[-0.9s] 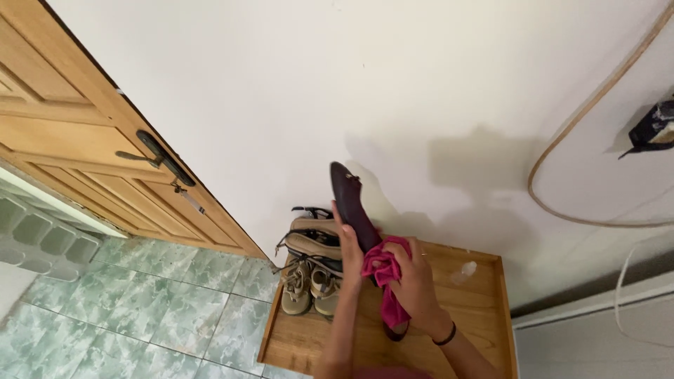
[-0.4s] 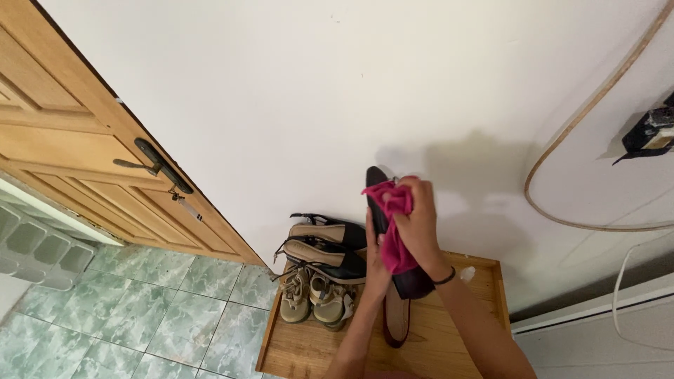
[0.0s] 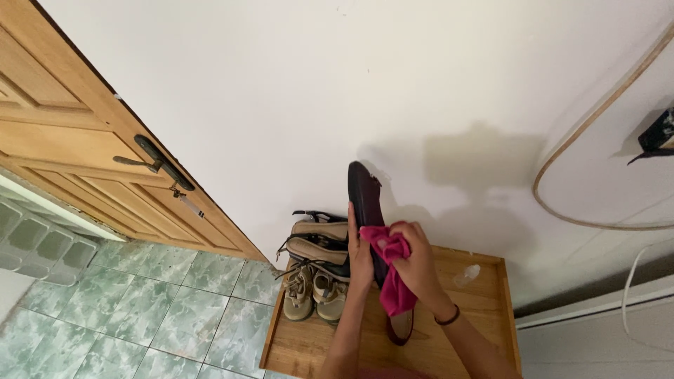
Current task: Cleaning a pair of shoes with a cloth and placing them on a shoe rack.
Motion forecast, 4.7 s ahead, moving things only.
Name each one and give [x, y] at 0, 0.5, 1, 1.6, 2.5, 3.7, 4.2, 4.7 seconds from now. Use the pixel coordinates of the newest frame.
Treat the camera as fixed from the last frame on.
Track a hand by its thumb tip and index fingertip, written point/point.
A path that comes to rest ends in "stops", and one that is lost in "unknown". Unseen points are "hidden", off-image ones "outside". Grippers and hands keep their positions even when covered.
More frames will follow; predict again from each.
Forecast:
burgundy ballet flat: [371, 219] [383, 219] [389, 220] [397, 226] [345, 220] [338, 215] [332, 228] [358, 236]
pink cloth: [393, 265] [391, 234] [399, 238] [405, 220] [385, 271] [373, 249] [415, 279] [410, 281]
left hand: [361, 225]/[346, 203] [377, 226]/[361, 199] [379, 229]/[366, 204] [390, 230]/[379, 201] [335, 220]/[318, 207] [344, 216]/[309, 207] [307, 215]/[306, 213] [346, 233]/[355, 225]
right hand: [381, 244]/[389, 235] [378, 206]/[393, 197] [382, 216]/[397, 201] [394, 192]/[418, 186] [384, 273]/[375, 249] [366, 263]/[359, 246] [418, 271]/[414, 247] [405, 249]/[404, 239]

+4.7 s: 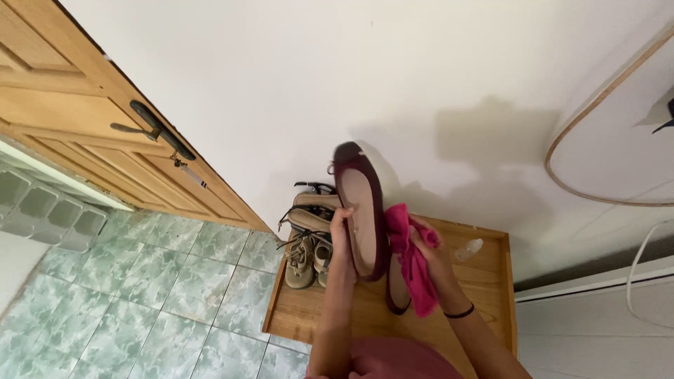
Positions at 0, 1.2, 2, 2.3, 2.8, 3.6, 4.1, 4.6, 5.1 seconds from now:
burgundy ballet flat: [361, 213] [385, 230] [391, 236] [396, 228] [387, 253] [408, 227] [405, 266] [424, 269] [426, 279]
burgundy ballet flat: [397, 282] [397, 282] [397, 282] [397, 282] [397, 282] hidden hidden [409, 255] [405, 267]
pink cloth: [412, 258] [400, 232] [410, 191] [456, 177] [407, 213] [414, 291] [441, 290] [456, 280] [456, 280]
left hand: [349, 210]/[358, 201] [395, 225]/[376, 187] [390, 225]/[381, 191] [391, 223]/[383, 186] [382, 246]/[383, 206] [405, 215]/[386, 188] [400, 274]/[394, 250] [404, 258]/[402, 257] [383, 290]/[380, 277]
right hand: [407, 226]/[407, 217] [396, 235]/[408, 228] [399, 181]/[398, 172] [468, 148]/[470, 143] [408, 202]/[412, 181] [419, 277]/[423, 265] [436, 282]/[463, 267] [433, 285]/[438, 274] [432, 315]/[429, 291]

